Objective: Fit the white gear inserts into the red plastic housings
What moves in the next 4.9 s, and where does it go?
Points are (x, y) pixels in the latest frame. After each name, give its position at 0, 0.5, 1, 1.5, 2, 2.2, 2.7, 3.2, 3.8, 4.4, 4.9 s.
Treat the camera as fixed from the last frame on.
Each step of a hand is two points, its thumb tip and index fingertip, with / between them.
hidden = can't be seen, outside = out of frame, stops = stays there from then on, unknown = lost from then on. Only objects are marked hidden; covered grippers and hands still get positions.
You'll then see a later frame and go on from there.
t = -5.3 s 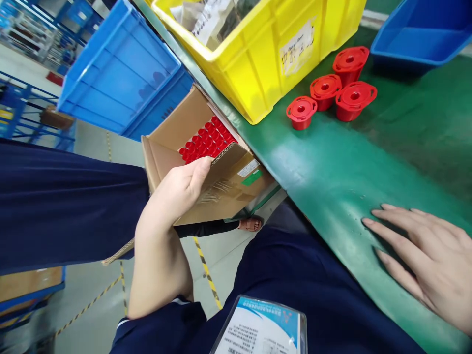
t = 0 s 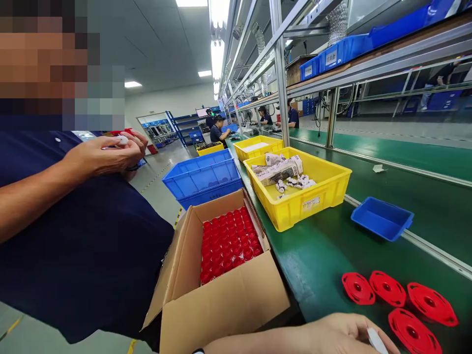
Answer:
handful of white gear inserts: (377, 341) outside outside outside outside outside outside outside outside outside outside
white gear insert: hidden hidden outside outside outside (447, 299) (436, 294) (428, 295) stops
white gear insert: hidden hidden hidden hidden hidden hidden hidden hidden (438, 336) (419, 322) (464, 351)

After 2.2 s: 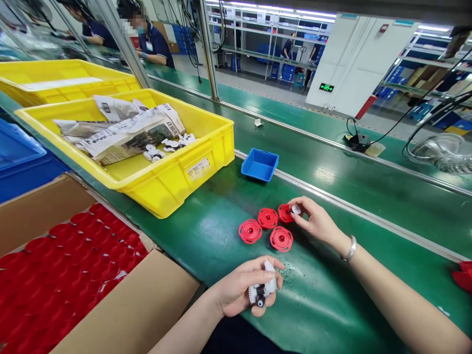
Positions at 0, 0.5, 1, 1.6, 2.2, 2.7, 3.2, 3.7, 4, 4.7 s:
handful of white gear inserts: (262, 287) (262, 283) (262, 291) (262, 286) (263, 284) (262, 290) (268, 299) (266, 293) (264, 278) (268, 280)
white gear insert: hidden hidden hidden (293, 240) (284, 236) (302, 238) (320, 240) (320, 240) hidden hidden
white gear insert: hidden hidden hidden hidden hidden hidden hidden (279, 279) (284, 229) (268, 214)
left hand: (275, 277)/(281, 269) (271, 270)/(278, 267) (276, 286)/(282, 261) (274, 267)/(285, 262) (274, 266)/(283, 267) (274, 276)/(279, 275) (282, 297)/(286, 267) (279, 286)/(280, 273) (273, 264)/(278, 260) (269, 280)/(281, 266)
right hand: (293, 212)/(290, 207) (289, 212)/(283, 207) (285, 289)/(260, 277) (292, 246)/(287, 243) (283, 242)/(276, 235) (280, 264)/(265, 247) (294, 303)/(268, 287) (279, 303)/(266, 284) (278, 236)/(275, 233) (267, 216)/(260, 214)

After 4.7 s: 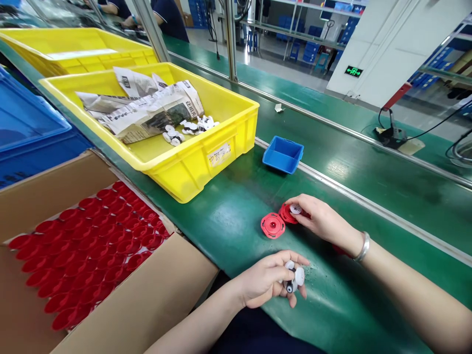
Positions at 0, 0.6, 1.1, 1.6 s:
red plastic housing: (288, 213) (289, 212) (370, 230) outside
right hand: (294, 212)/(286, 208) (294, 222)/(285, 208) (373, 237)/(371, 222) outside

